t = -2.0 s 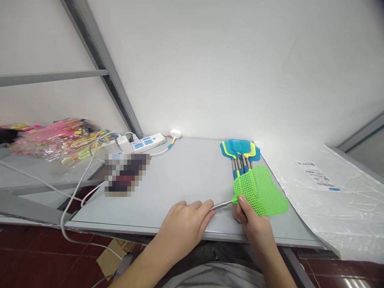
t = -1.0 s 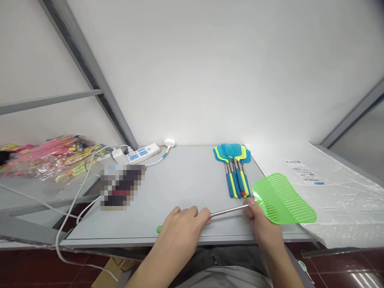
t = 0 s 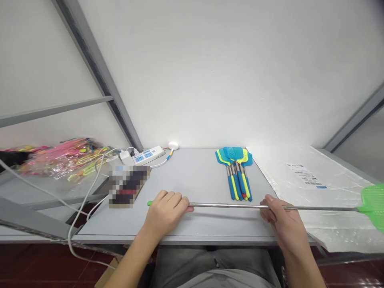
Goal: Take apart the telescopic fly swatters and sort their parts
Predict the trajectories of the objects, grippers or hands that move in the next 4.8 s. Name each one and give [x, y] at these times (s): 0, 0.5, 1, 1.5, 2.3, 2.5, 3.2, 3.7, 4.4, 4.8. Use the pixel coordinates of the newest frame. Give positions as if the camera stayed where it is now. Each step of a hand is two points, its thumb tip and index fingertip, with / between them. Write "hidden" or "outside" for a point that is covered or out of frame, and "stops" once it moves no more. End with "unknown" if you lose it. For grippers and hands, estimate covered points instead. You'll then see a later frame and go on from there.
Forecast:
green fly swatter head: [375, 207] hidden hidden hidden hidden hidden [352, 195] [321, 196] [285, 192] [283, 180]
telescopic metal rod: [264, 206] [282, 220] [267, 209] [266, 209] [266, 204] [261, 204] [266, 208] [223, 209] [237, 206] [243, 201]
green handle grip: [162, 204] [168, 211] [126, 203] [130, 206] [143, 216] [150, 219] [169, 216] [135, 217] [211, 213] [228, 212]
left hand: [192, 205]/[183, 206] [202, 215]/[191, 216] [155, 195]/[152, 208] [203, 204]/[193, 212] [125, 202]/[131, 208] [130, 204]/[137, 209] [163, 199]/[163, 202] [122, 198]/[117, 202] [205, 204]/[210, 205] [231, 216]/[227, 228]
right hand: [268, 195]/[279, 217] [242, 204]/[246, 225] [264, 195]/[271, 220] [250, 196]/[258, 218] [273, 190]/[282, 212] [275, 190]/[284, 211] [251, 198]/[253, 216] [313, 195]/[299, 187] [264, 196]/[249, 181] [254, 191]/[238, 185]

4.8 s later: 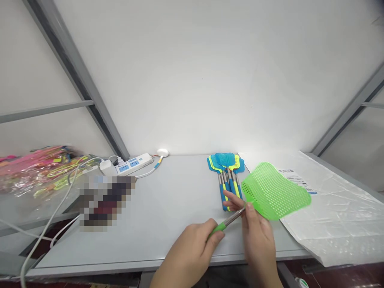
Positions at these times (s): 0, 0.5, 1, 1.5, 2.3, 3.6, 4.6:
green fly swatter head: [275, 191] [230, 140] [224, 151] [226, 158] [231, 179] [209, 173] [205, 168]
telescopic metal rod: [235, 216] [223, 162] [222, 166] [226, 169] hidden [190, 171] [185, 165]
green handle grip: [218, 229] [217, 185] [221, 187] [228, 193] hidden [164, 168] [165, 163]
bunch of blue and yellow fly swatters: [227, 177] [227, 177] [227, 177] [231, 180] [212, 185] [196, 175] [192, 169]
left hand: [222, 235]/[218, 249] [226, 176]/[217, 180] [226, 176]/[222, 175] [232, 170]/[224, 173] [213, 195]/[206, 182] [194, 180]/[192, 167] [169, 161]/[188, 166]
right hand: [246, 204]/[229, 197] [251, 204]/[246, 194] [240, 205]/[237, 192] [237, 206]/[236, 192] [211, 203]/[208, 181] [202, 204]/[198, 201] [211, 201]/[203, 195]

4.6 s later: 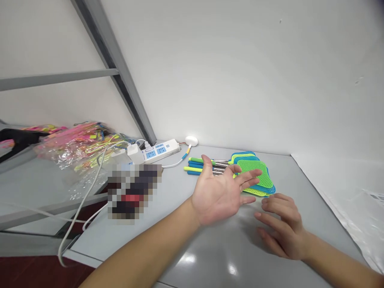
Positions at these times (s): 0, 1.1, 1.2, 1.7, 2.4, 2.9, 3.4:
left hand: [206, 157]/[237, 172] [216, 162]/[250, 184] [220, 163]/[253, 189] [224, 166]/[260, 199] [216, 160]/[252, 184] [203, 149]/[212, 177] [209, 152]/[208, 158]
right hand: [263, 224]/[255, 218] [235, 230]/[227, 208] [234, 231]/[228, 206] [235, 232]/[229, 207] [234, 234]/[221, 211] [236, 233]/[227, 229] [235, 232]/[228, 229]

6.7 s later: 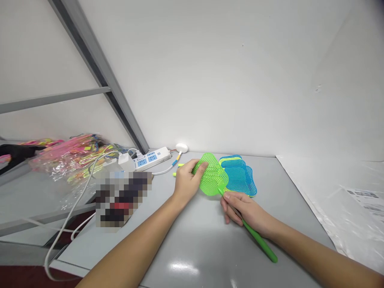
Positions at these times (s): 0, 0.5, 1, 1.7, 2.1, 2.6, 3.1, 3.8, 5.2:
green fly swatter head: [211, 175] [203, 181] [169, 207] [168, 204] [153, 200] stops
telescopic metal rod: [234, 210] [229, 207] [225, 215] [213, 220] [210, 217] [212, 215] [222, 208] [213, 205] [206, 199]
green handle grip: [260, 242] [261, 249] [285, 231] [268, 228] [267, 228] [268, 226] [269, 222] hidden [225, 204]
left hand: [207, 163]/[206, 166] [200, 161]/[194, 174] [161, 193]/[161, 189] [180, 220]/[181, 218] [160, 214]/[158, 211] [162, 214]/[164, 205] [237, 203]/[223, 199] [216, 206]/[207, 204] [213, 204]/[207, 202]
right hand: [224, 192]/[225, 212] [217, 200]/[223, 217] [227, 211]/[229, 220] [214, 218]/[218, 218] [214, 216]/[215, 215] [215, 215]/[216, 215] [220, 206]/[218, 206] [219, 211]/[222, 210] [224, 203]/[233, 219]

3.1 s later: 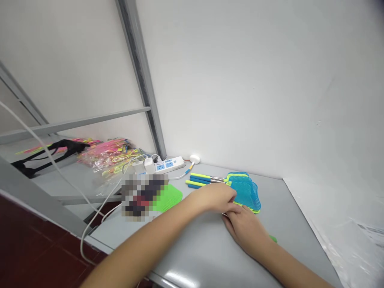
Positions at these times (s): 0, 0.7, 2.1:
telescopic metal rod: [228, 214] [223, 215] [217, 208]
green handle grip: [272, 238] hidden [231, 213]
left hand: [242, 213]/[229, 208] [223, 214]/[215, 211] [220, 213]/[215, 210]
right hand: [226, 216]/[224, 216] [225, 219]/[228, 219] [230, 212]/[238, 228]

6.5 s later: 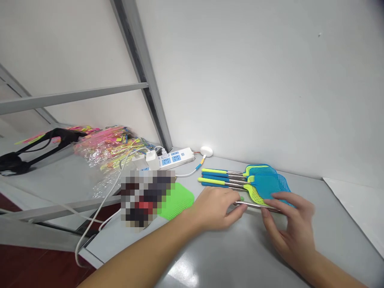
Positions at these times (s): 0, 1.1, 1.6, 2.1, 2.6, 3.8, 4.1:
telescopic metal rod: [255, 205] [235, 215] [245, 215] [235, 213] [229, 212] stops
green handle grip: [241, 198] [233, 198] [231, 213] [233, 216] [229, 215] stops
left hand: [244, 207]/[235, 208] [233, 202]/[231, 199] [230, 208]/[231, 211] [233, 221]/[231, 213] [237, 197]/[231, 193] [222, 182]/[224, 178] [222, 182]/[223, 180]
right hand: [264, 208]/[264, 203] [242, 216]/[240, 217] [242, 216]/[239, 214] [242, 218]/[237, 215] [240, 222]/[238, 215] [243, 219]/[239, 213] [243, 219]/[238, 213]

